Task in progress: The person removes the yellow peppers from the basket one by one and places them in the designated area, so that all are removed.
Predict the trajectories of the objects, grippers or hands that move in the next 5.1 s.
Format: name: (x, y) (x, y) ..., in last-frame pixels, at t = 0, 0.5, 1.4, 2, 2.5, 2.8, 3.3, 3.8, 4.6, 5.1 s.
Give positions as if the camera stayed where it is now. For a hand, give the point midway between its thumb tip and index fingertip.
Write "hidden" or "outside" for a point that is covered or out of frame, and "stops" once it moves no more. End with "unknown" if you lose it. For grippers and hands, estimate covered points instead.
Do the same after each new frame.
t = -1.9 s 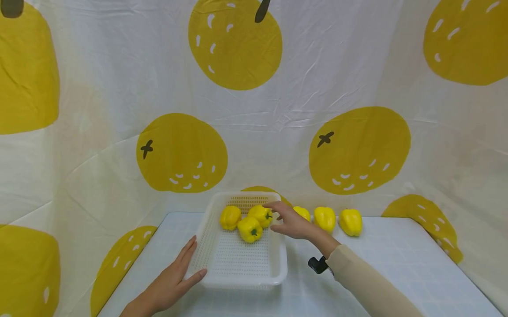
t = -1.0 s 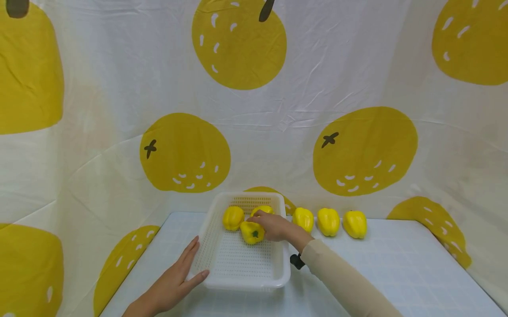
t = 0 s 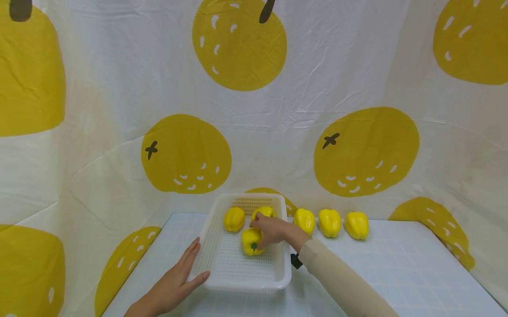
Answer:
yellow bell pepper: (252, 242) (251, 244) (254, 241) (260, 229) (277, 224) (287, 225) (303, 239) (308, 251) (310, 256) (312, 252)
right hand: (251, 241) (249, 244) (248, 241) (257, 221) (276, 219) (287, 220) (304, 234) (309, 243) (311, 250) (317, 241)

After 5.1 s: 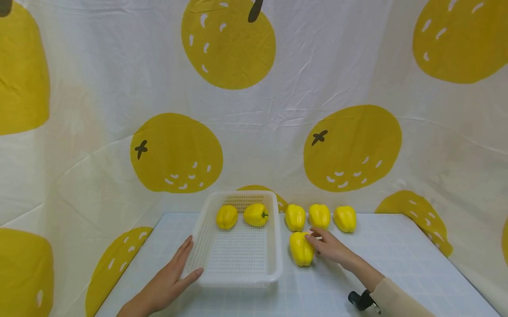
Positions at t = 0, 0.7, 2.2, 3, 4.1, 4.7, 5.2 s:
yellow bell pepper: (256, 215) (256, 215) (253, 217) (248, 227) (241, 216) (252, 212) (277, 217)
right hand: (307, 235) (282, 213) (249, 211) (244, 216) (236, 213) (246, 211) (273, 214)

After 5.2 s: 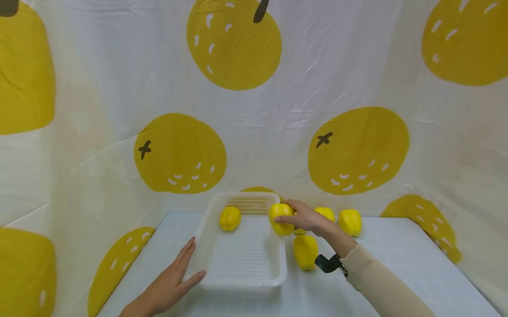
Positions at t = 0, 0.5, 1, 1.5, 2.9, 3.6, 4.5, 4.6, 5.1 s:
yellow bell pepper: (281, 219) (304, 223) (327, 231) (336, 245) stops
right hand: (276, 216) (300, 220) (324, 229) (333, 239) (343, 243) (318, 230) (255, 214) (248, 213) (233, 213)

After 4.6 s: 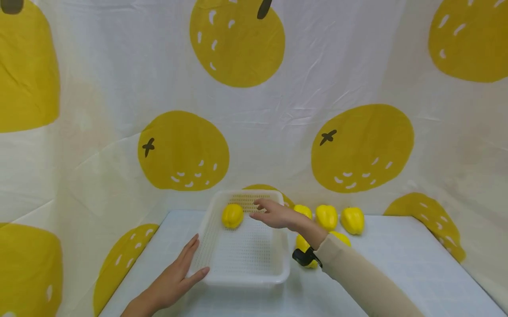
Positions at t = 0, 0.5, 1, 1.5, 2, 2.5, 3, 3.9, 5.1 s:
yellow bell pepper: (233, 216) (233, 216) (230, 216) (228, 221) (230, 218) (237, 214) (250, 214) (301, 219) (373, 239)
right hand: (251, 210) (235, 211) (231, 215) (229, 219) (229, 216) (235, 213) (251, 210) (303, 217) (375, 236)

